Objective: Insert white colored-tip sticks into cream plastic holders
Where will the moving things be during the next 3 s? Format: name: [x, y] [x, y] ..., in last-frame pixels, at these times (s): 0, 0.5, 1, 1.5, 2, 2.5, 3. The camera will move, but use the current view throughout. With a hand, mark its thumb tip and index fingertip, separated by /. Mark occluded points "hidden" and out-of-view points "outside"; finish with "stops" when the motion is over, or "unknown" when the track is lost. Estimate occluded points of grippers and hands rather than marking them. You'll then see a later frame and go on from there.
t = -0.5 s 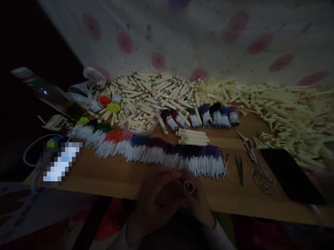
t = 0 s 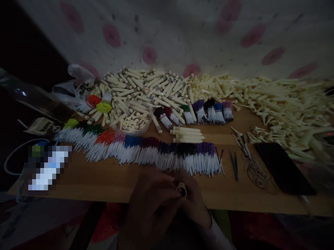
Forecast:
cream plastic holder tube: [181, 190] [186, 187] [188, 187] [190, 195] stops
left hand: [175, 194]/[177, 194] [143, 166]/[147, 163] [136, 145]/[134, 147] [134, 144]/[133, 149] [112, 148]/[112, 150] [115, 147]/[113, 150] [104, 143]/[102, 147]
right hand: [171, 186]/[170, 189] [173, 183]/[180, 195] [175, 182]/[184, 197] [175, 184]/[183, 200] [175, 182]/[177, 193] [174, 182]/[182, 198] [175, 181]/[181, 197]

